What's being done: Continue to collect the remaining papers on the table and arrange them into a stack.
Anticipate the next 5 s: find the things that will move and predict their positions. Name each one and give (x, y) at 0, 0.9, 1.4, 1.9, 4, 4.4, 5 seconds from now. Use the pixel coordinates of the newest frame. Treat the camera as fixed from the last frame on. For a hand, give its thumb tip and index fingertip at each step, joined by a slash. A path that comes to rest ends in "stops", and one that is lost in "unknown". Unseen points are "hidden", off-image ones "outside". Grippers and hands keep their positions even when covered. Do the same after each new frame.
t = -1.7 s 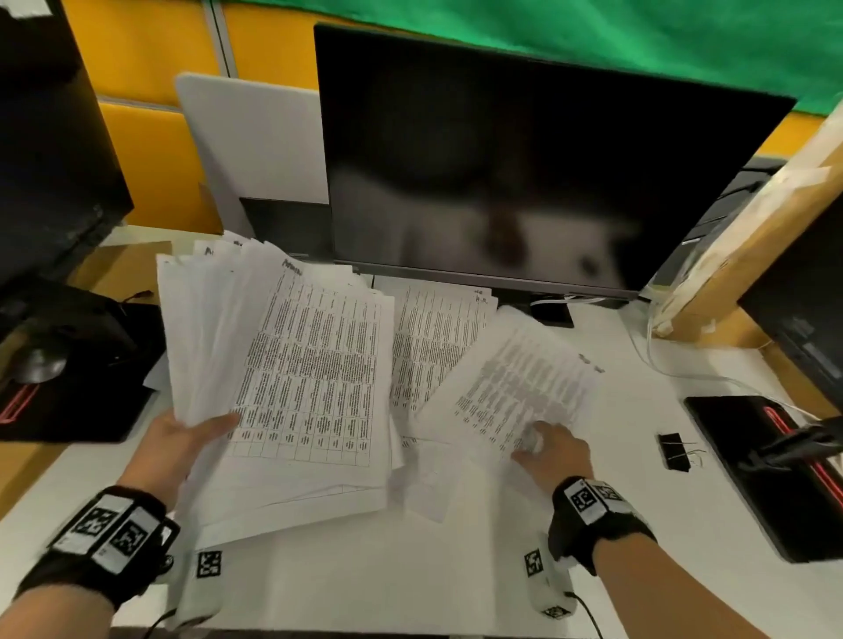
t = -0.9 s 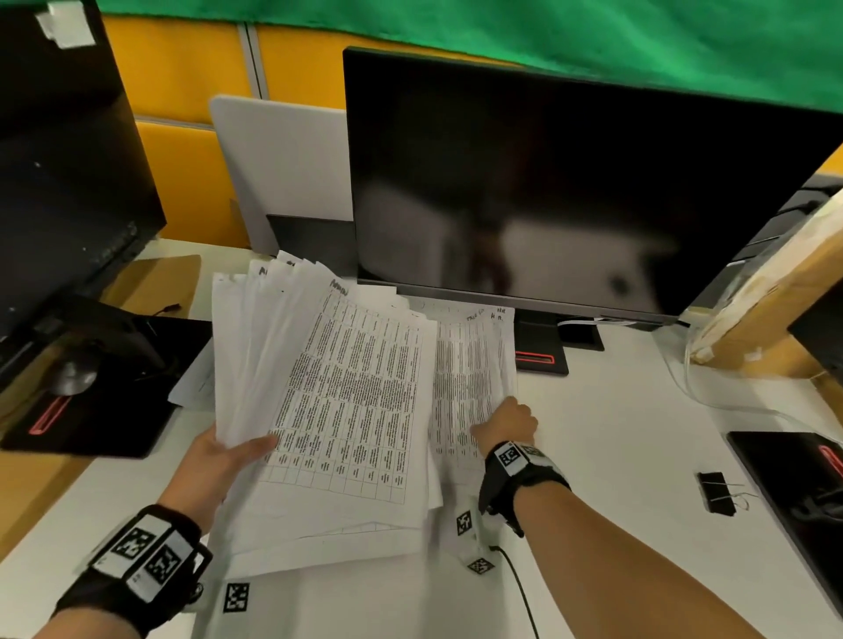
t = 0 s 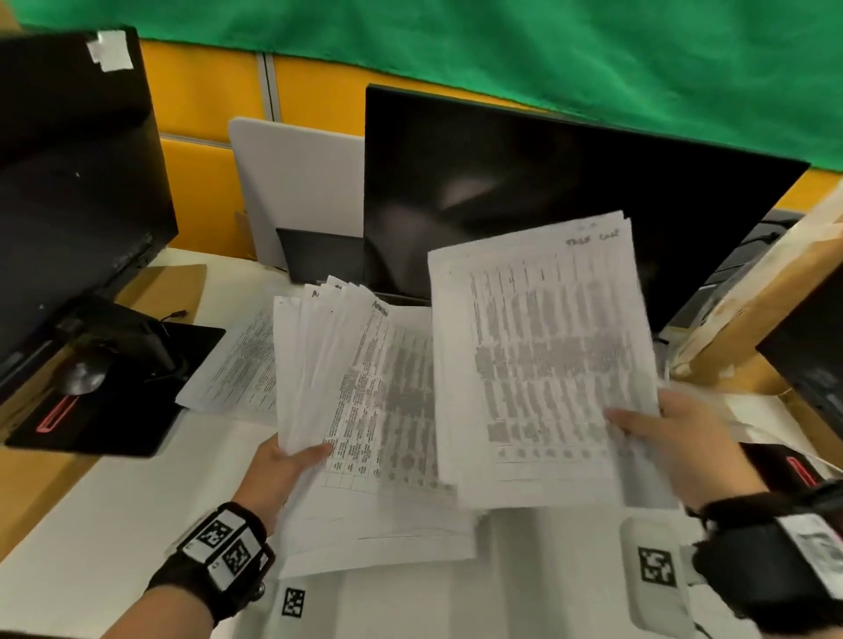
thick stack of printed papers: (369, 428) (620, 431) (672, 413) (682, 392) (666, 374) (633, 395) (571, 436)
loose printed sheets: hidden (442, 396) (474, 443) (484, 469) (462, 469) (444, 401) hidden
left hand: (334, 442)/(326, 429) (472, 447)/(445, 418) (482, 494)/(458, 468) (470, 484)/(433, 428) (404, 499)/(406, 490) (401, 444)/(398, 420) (505, 459)/(501, 437)
right hand: (607, 404)/(605, 397) (655, 460)/(646, 439) (716, 444)/(712, 422) (750, 433)/(724, 401) (721, 416)/(707, 393) unknown

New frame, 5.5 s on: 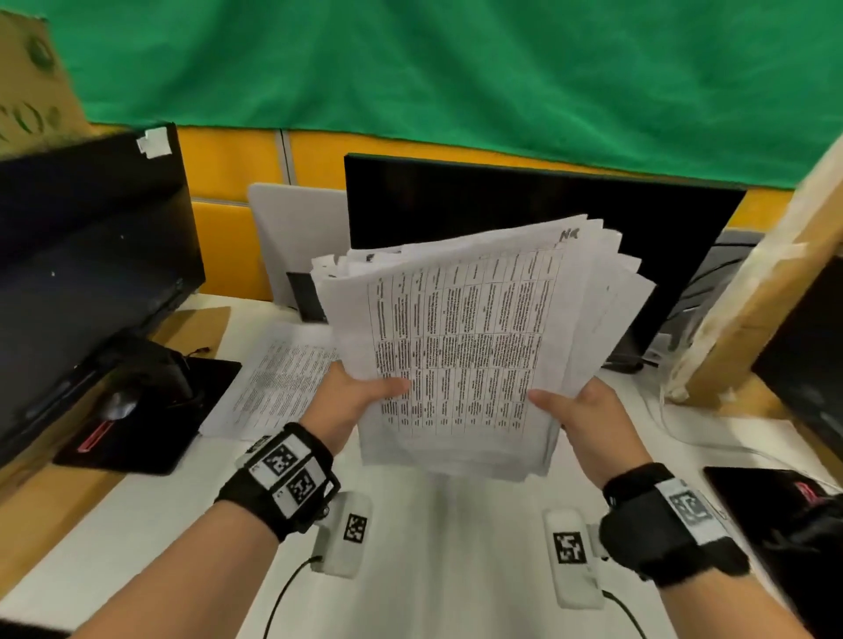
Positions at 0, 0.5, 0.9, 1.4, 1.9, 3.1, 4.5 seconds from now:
thick stack of printed papers: (468, 349) (442, 402) (432, 405) (435, 415) (430, 416) (443, 409) (443, 421)
left hand: (416, 389)/(406, 351) (399, 374)/(393, 349) (399, 372)/(400, 357) (390, 390)/(392, 369) (387, 374)/(388, 369) (405, 341)/(380, 315) (407, 426)/(402, 405)
right hand: (527, 391)/(529, 356) (501, 411)/(505, 381) (484, 381)/(496, 364) (536, 346)/(517, 377) (467, 393)/(481, 374) (500, 387)/(501, 373) (474, 436)/(482, 420)

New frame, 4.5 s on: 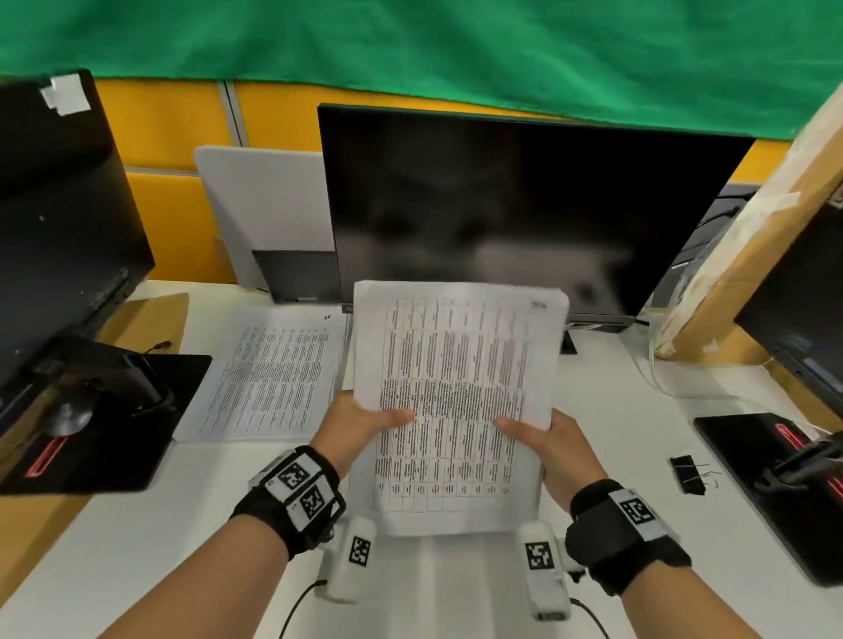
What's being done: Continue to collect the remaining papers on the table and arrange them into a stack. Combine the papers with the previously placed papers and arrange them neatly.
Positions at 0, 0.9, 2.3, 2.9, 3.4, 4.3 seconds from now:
thick stack of printed papers: (454, 406) hidden (499, 496) (445, 499) (438, 504) (460, 506)
small pile of printed papers: (270, 374) (287, 372) (388, 487) hidden hidden hidden
left hand: (416, 414)/(407, 391) (250, 354)/(213, 343) (401, 467)/(380, 455) (400, 438)/(372, 451) (382, 467)/(376, 459) (431, 437)/(411, 432)

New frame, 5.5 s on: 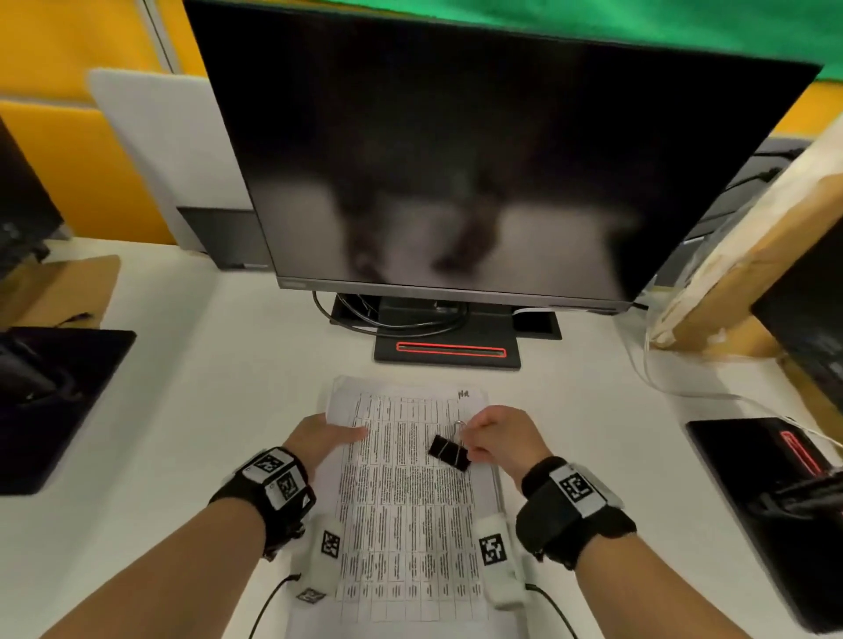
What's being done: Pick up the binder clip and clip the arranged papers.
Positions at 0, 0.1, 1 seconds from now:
right hand: (464, 440)/(465, 437) (455, 435)/(462, 436) (451, 454)/(462, 443)

